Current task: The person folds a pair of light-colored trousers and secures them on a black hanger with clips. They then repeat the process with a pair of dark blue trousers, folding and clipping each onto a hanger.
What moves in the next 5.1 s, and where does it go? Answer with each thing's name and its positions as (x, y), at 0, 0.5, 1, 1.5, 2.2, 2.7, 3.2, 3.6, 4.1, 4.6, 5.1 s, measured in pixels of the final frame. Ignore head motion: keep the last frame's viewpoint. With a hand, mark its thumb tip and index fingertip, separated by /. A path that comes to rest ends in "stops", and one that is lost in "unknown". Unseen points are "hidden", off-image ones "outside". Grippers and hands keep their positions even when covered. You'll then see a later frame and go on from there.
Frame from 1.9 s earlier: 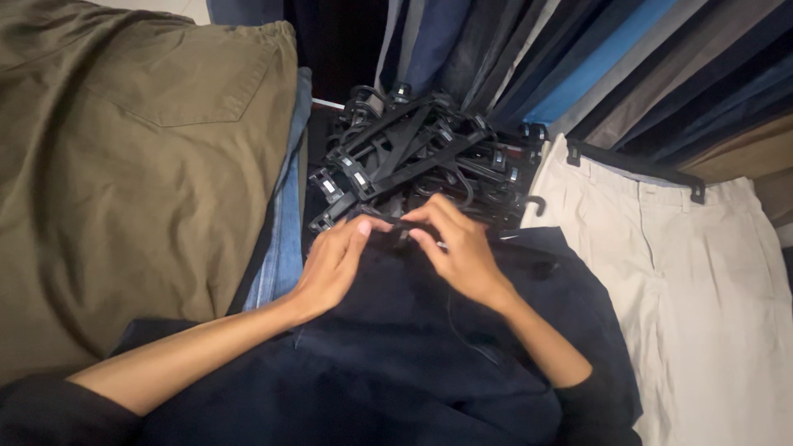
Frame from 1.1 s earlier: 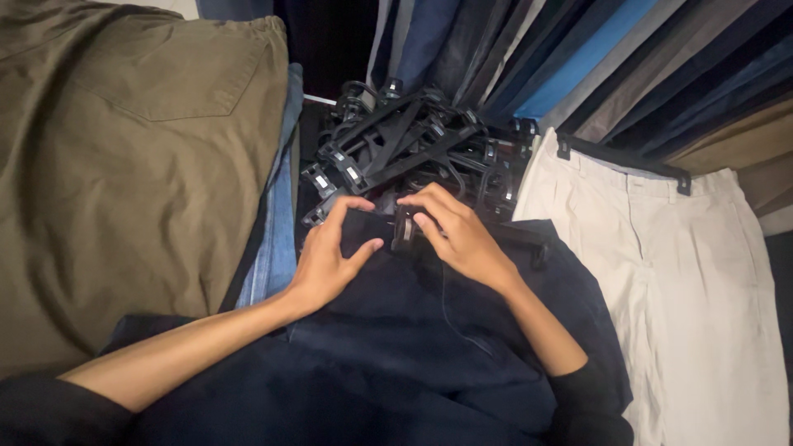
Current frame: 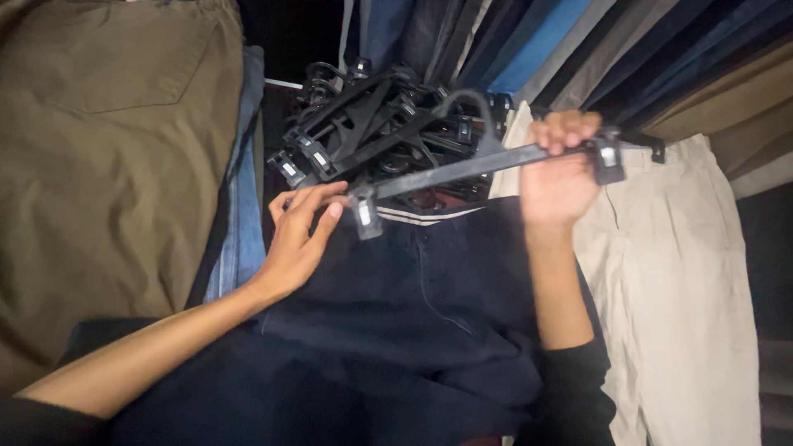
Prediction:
dark navy trousers: (403, 325) (402, 324) (405, 329) (403, 334) (403, 331) (400, 334) (396, 334) (396, 334) (399, 333) (400, 338) (403, 341)
black clip hanger: (483, 165) (444, 170) (442, 191) (433, 220) (458, 216) (467, 209) (459, 207) (454, 207) (455, 209) stops
left hand: (341, 213)/(345, 187) (333, 201)/(337, 195) (337, 209)/(335, 204) (351, 226)/(347, 215) (335, 216)/(303, 181) (345, 226)/(342, 212) (353, 233)/(353, 216) (356, 235)/(349, 222) (357, 235)/(348, 223) (357, 234)/(346, 225) (355, 228)/(345, 217)
right hand: (606, 135)/(588, 140) (588, 103)/(539, 112) (490, 159)/(498, 146) (360, 228)/(356, 205) (392, 200)/(387, 181) (411, 189)/(408, 178) (406, 193)/(404, 184) (402, 201)/(399, 191) (393, 211)/(389, 201) (388, 216)/(386, 207) (389, 209)/(383, 193)

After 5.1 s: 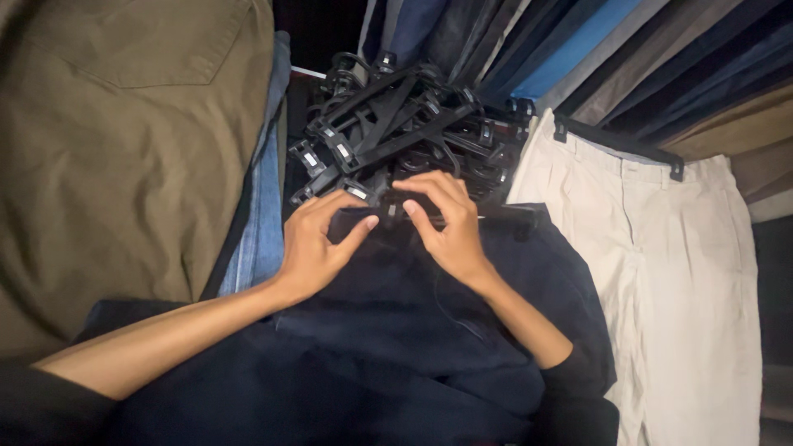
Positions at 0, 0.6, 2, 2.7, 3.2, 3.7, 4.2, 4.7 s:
dark navy trousers: (415, 334) (432, 335) (458, 332) (479, 344) (483, 347) (480, 349) (475, 350) (452, 349)
black clip hanger: (468, 211) (474, 206) (500, 215) (547, 234) (544, 236) (536, 237) (506, 240) (494, 237)
left hand: (373, 220)/(363, 208) (366, 206)/(356, 195) (570, 227)/(561, 221) (599, 235)/(590, 233) (598, 248)/(587, 244) (594, 247)/(584, 244) (587, 248)/(581, 241) (499, 237)/(506, 225)
right hand: (408, 203)/(402, 186) (568, 209)/(567, 201) (569, 248)/(574, 229) (580, 271)/(580, 267) (589, 269)/(590, 267) (589, 263)/(589, 263) (565, 270)/(569, 251) (559, 266)/(564, 253)

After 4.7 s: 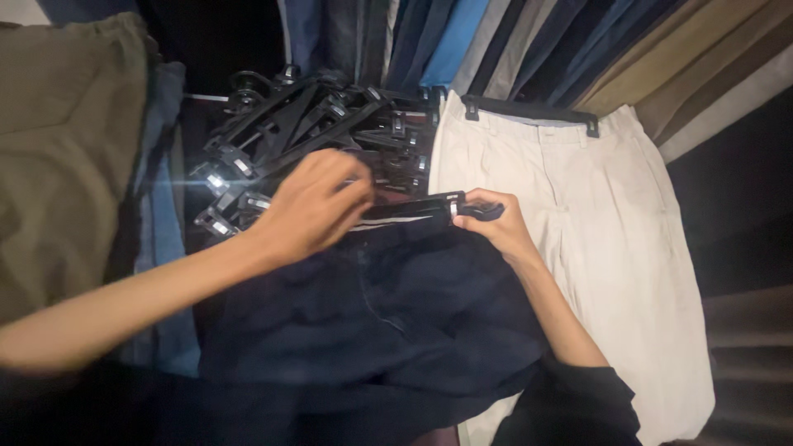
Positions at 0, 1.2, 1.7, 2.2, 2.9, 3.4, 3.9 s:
dark navy trousers: (378, 328) (384, 280) (386, 269) (383, 278) (373, 284) (360, 284) (351, 285)
black clip hanger: (365, 211) (381, 132) (361, 124) (353, 133) stops
left hand: (361, 208)/(359, 195) (244, 164)/(226, 135) (248, 182)/(225, 140) (254, 313)/(243, 260) (233, 240)/(228, 228) (261, 304)/(239, 212) (266, 369)/(272, 260)
right hand: (455, 222)/(457, 209) (485, 156)/(489, 145) (474, 174)/(488, 159) (498, 298)/(482, 235) (493, 198)/(489, 196) (438, 212)/(428, 186) (426, 361)/(404, 331)

